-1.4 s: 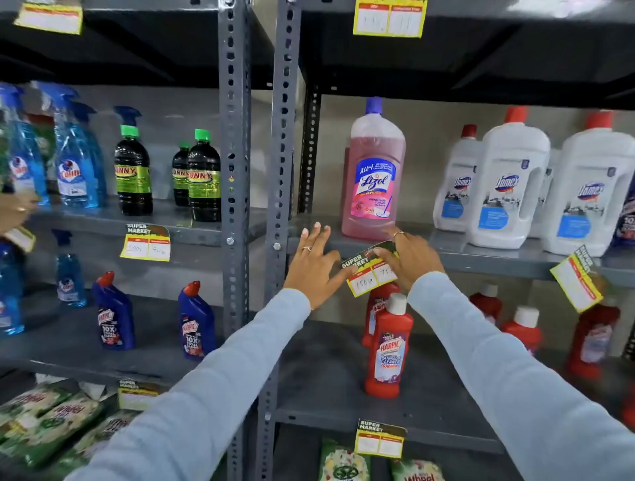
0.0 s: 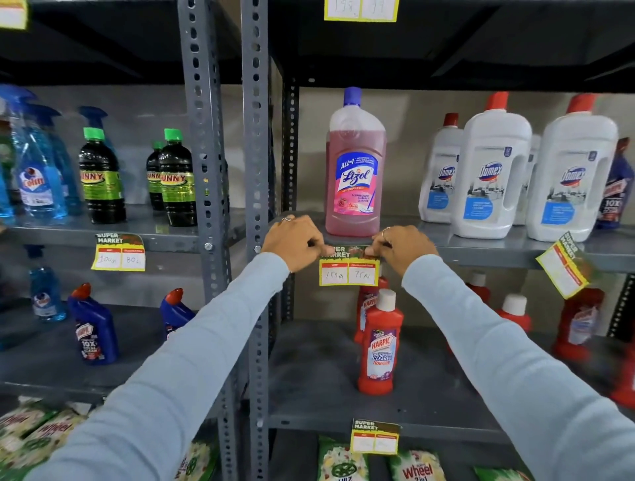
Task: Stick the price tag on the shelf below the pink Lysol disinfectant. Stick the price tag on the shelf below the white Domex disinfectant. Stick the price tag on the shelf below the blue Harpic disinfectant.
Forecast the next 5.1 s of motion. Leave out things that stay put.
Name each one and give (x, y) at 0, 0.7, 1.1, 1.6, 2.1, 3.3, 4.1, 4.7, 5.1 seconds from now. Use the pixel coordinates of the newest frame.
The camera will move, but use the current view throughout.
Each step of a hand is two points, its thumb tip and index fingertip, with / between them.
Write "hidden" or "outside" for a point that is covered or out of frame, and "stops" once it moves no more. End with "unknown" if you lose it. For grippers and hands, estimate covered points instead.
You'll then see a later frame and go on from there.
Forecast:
yellow supermarket price tag: (567, 265) (567, 265) (567, 265) (579, 265) (563, 268) (563, 276) (545, 273) (513, 271) (513, 271)
left hand: (335, 249)/(322, 254) (335, 248)/(316, 253) (335, 249)/(319, 249) (484, 257)/(480, 244) (568, 238)/(560, 237) (559, 260)/(547, 255) (549, 256)/(548, 246) outside outside
right hand: (366, 249)/(373, 253) (348, 245)/(382, 248) (352, 249)/(380, 239) (565, 263)/(590, 250) (583, 273)/(585, 274) (593, 255)/(604, 267) (574, 255)/(591, 250) outside outside

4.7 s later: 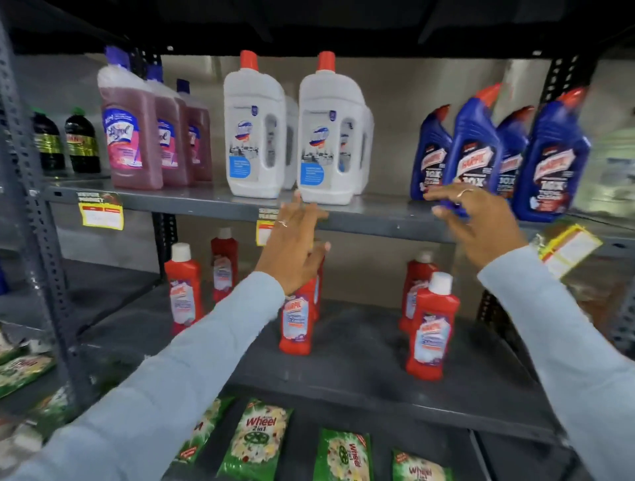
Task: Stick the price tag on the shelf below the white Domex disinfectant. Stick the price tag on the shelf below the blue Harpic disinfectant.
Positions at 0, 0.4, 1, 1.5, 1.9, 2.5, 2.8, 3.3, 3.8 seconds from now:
yellow supermarket price tag: (568, 250) (546, 260) (547, 258) (521, 282) (525, 260) (525, 253) (526, 254) (527, 255) (517, 253)
left hand: (327, 243)/(325, 215) (509, 283)/(483, 257) (529, 258)/(507, 254) (508, 267)/(492, 249) (518, 247)/(496, 235) (521, 237)/(501, 238) (522, 234)/(502, 232) (519, 235)/(503, 220) (514, 244)/(508, 220)
right hand: (437, 211)/(426, 199) (562, 230)/(551, 213) (553, 232)/(556, 224) (555, 267)/(556, 258) (558, 244)/(565, 244) (555, 241)/(561, 236) (558, 238)/(564, 233) (537, 236)/(556, 232) (532, 235)/(555, 219)

